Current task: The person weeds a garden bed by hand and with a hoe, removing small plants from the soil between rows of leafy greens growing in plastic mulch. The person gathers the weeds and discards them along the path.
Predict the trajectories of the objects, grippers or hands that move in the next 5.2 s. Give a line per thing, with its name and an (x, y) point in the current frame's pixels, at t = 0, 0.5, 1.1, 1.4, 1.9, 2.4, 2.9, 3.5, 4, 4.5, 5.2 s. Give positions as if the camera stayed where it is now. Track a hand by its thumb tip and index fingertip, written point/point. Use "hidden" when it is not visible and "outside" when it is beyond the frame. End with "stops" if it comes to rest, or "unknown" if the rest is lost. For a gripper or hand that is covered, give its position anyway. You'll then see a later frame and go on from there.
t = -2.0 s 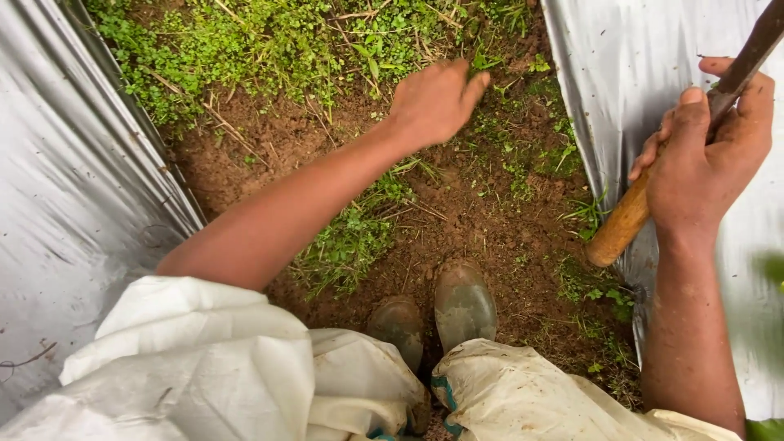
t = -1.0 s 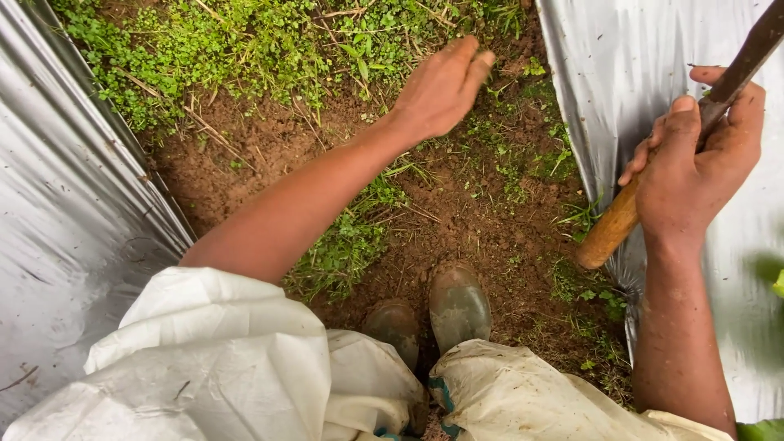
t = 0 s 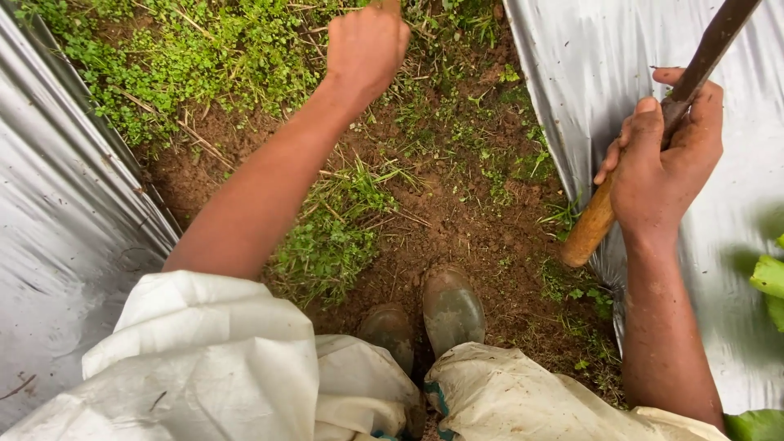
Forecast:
sickle with wooden handle: (674, 108) (672, 111) (672, 110) (670, 110) (670, 114) (667, 112) (666, 113) (519, 175) (490, 185) (482, 191) (462, 213)
left hand: (394, 23)/(383, 47) (482, 35)/(478, 15) (450, 41)/(482, 12) (459, 30)/(478, 39) (470, 31)/(479, 35) (429, 86)/(427, 101) (373, 153)/(391, 137) (389, 133)/(374, 144) (307, 102)/(294, 99) (272, 122)/(284, 86) (311, 99)/(304, 87)
right hand: (654, 99)/(655, 86) (653, 101)/(655, 83) (653, 102)/(653, 86) (649, 104)/(651, 86) (650, 102)/(651, 87) (647, 103)/(648, 89) (649, 101)/(647, 90) (508, 191)/(507, 162) (489, 216)/(487, 181) (481, 220)/(478, 193) (462, 239)/(455, 208)

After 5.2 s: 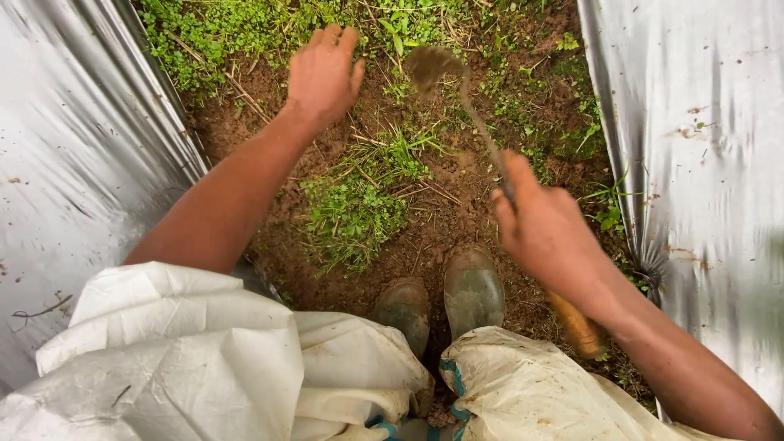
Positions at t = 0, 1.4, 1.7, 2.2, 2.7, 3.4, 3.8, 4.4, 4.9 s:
sickle with wooden handle: (505, 178) (692, 101) (692, 104) (690, 103) (676, 109) (540, 98) (517, 131) (472, 156) (456, 176)
left hand: (356, 62)/(352, 49) (433, 90)/(440, 74) (426, 79)/(459, 52) (413, 77)/(424, 62) (420, 72)/(435, 34) (386, 58)/(373, 62) (395, 67)/(390, 68) (381, 96)/(396, 80) (399, 101)/(392, 83)
right hand: (503, 203)/(497, 173) (667, 100)/(662, 72) (666, 100)/(659, 74) (663, 99)/(659, 73) (647, 111)/(645, 95) (521, 95)/(521, 71) (500, 141)/(501, 123) (458, 162)/(455, 159) (444, 185)/(438, 186)

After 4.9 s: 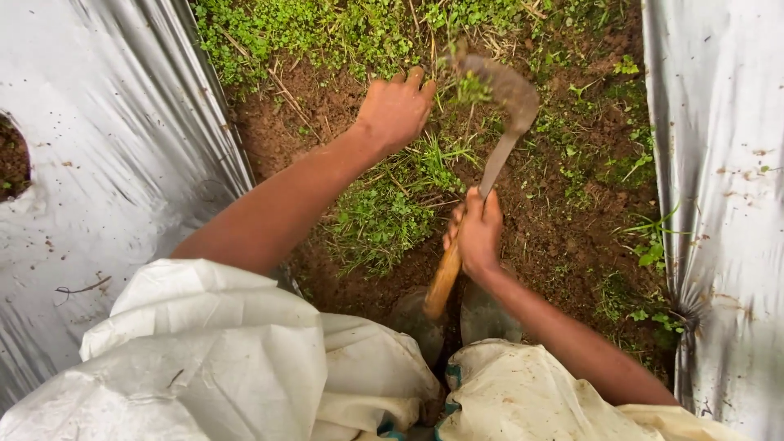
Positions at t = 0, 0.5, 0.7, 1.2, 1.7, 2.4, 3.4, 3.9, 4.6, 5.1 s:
sickle with wooden handle: (485, 186) (485, 191) (496, 177) (482, 189) (486, 193) (478, 196) (510, 189) (608, 158) (615, 164) (609, 165)
left hand: (433, 105)/(427, 86) (430, 118)/(442, 83) (425, 133)/(440, 96) (429, 138)/(444, 110) (432, 139)/(442, 115) (431, 142)/(434, 123) (427, 180)/(412, 173) (477, 122)/(498, 98) (459, 122)/(471, 133) (473, 157)/(484, 146)
right hand: (471, 195)/(465, 195) (471, 202)/(468, 203) (482, 182)/(474, 183) (468, 199)/(462, 193) (474, 201)/(469, 205) (469, 205)/(465, 211) (508, 204)/(500, 198) (587, 156)/(591, 165) (593, 154)/(598, 163) (594, 156)/(587, 163)

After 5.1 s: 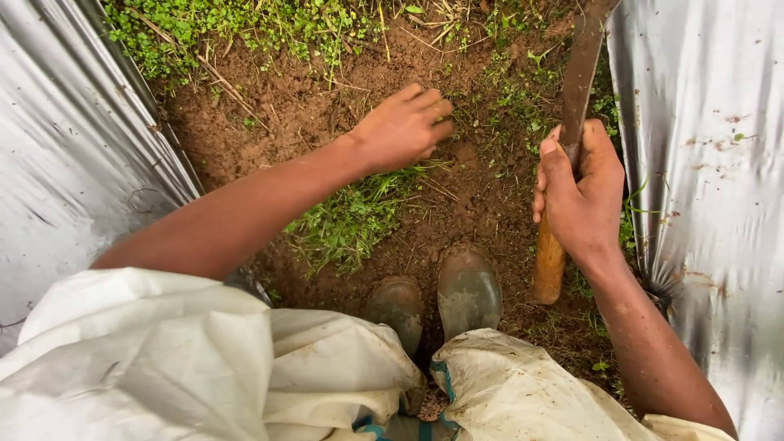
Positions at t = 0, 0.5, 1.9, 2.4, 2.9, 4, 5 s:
sickle with wooden handle: (568, 149) (568, 148) (437, 174) (435, 193) (386, 170) (472, 96) (441, 107)
pile of pulled green weeds: (350, 216) (350, 216) (357, 192) (353, 190) (308, 146) (305, 155) (305, 155)
left hand: (434, 143)/(444, 130) (444, 117)/(450, 115) (371, 258)/(378, 184) (343, 226)/(385, 189) (282, 180)/(323, 144) (357, 127)/(341, 87) (327, 71)/(316, 58)
right hand: (553, 140)/(546, 148) (553, 144)/(546, 150) (440, 185)/(434, 177) (435, 209)/(434, 197) (386, 183)/(383, 172) (459, 106)/(462, 91) (432, 124)/(434, 116)

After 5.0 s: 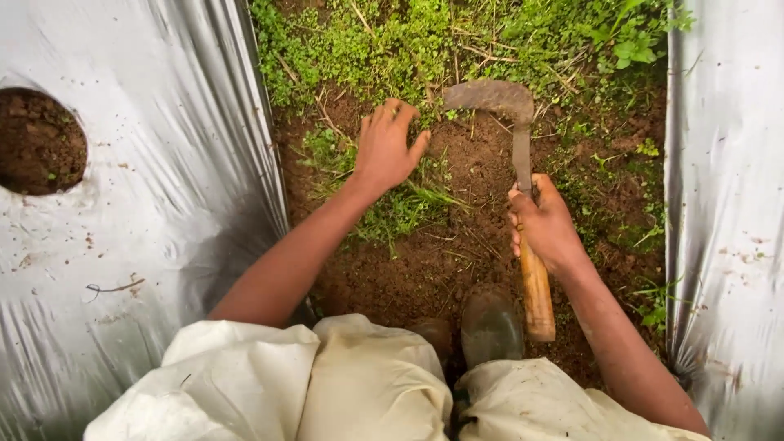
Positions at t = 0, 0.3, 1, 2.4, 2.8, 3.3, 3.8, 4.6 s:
sickle with wooden handle: (523, 181) (529, 183) (561, 182) (562, 191) (573, 191) (581, 194) (592, 191) (560, 171)
muddy brown stick: hidden hidden (428, 82) (428, 82) (428, 82) (428, 82) (487, 137) (434, 160)
left hand: (426, 132)/(418, 120) (427, 80)/(417, 103) (427, 169)/(429, 156) (423, 173)/(426, 174) (423, 173)/(431, 173) (422, 169)/(436, 170) (462, 118)/(470, 107) (426, 118)/(436, 120)
right hand: (514, 193)/(513, 187) (518, 192)/(519, 193) (549, 193)/(550, 184) (553, 197)/(550, 189) (562, 199)/(561, 188) (568, 204)/(567, 193) (580, 195)/(579, 187) (546, 181)/(550, 162)

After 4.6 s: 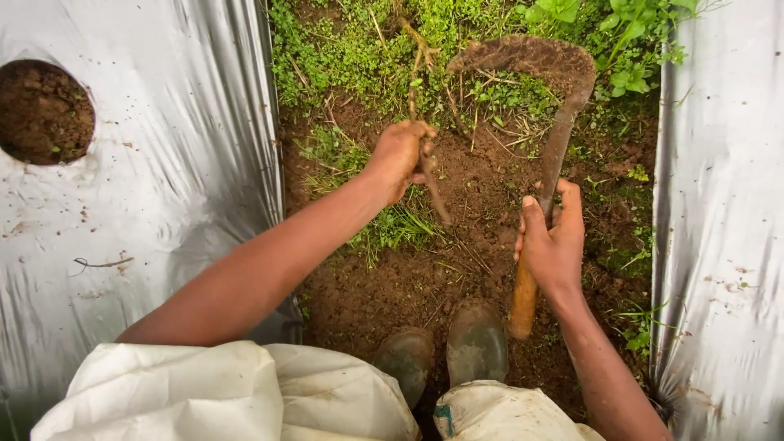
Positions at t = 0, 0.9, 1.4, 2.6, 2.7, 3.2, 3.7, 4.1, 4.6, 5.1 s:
sickle with wooden handle: (548, 194) (517, 167) (551, 176) (550, 206) (547, 207) (547, 209) (584, 206) (556, 183) (515, 188) (515, 188)
muddy brown stick: (429, 174) hidden hidden (384, 191) stops
forked dry stem with root clump: (419, 43) (419, 43) (419, 43) (405, 53) (394, 54) (405, 81) (414, 106) (393, 76) (456, 97) (447, 136)
left hand: (423, 132)/(432, 135) (417, 98)/(415, 120) (413, 169)/(414, 152) (400, 105)/(401, 96) (380, 99)/(396, 93) (404, 120)/(393, 131) (379, 143)/(369, 135) (378, 114)/(387, 121) (406, 117)/(411, 110) (383, 123)/(408, 113)
right hand: (533, 202)/(539, 184) (500, 178)/(507, 159) (539, 183)/(546, 161) (541, 218)/(541, 201) (530, 219)/(537, 206) (532, 221)/(538, 206) (567, 212)/(578, 192) (543, 192)/(545, 177) (551, 156)/(572, 119) (624, 117)/(622, 128)

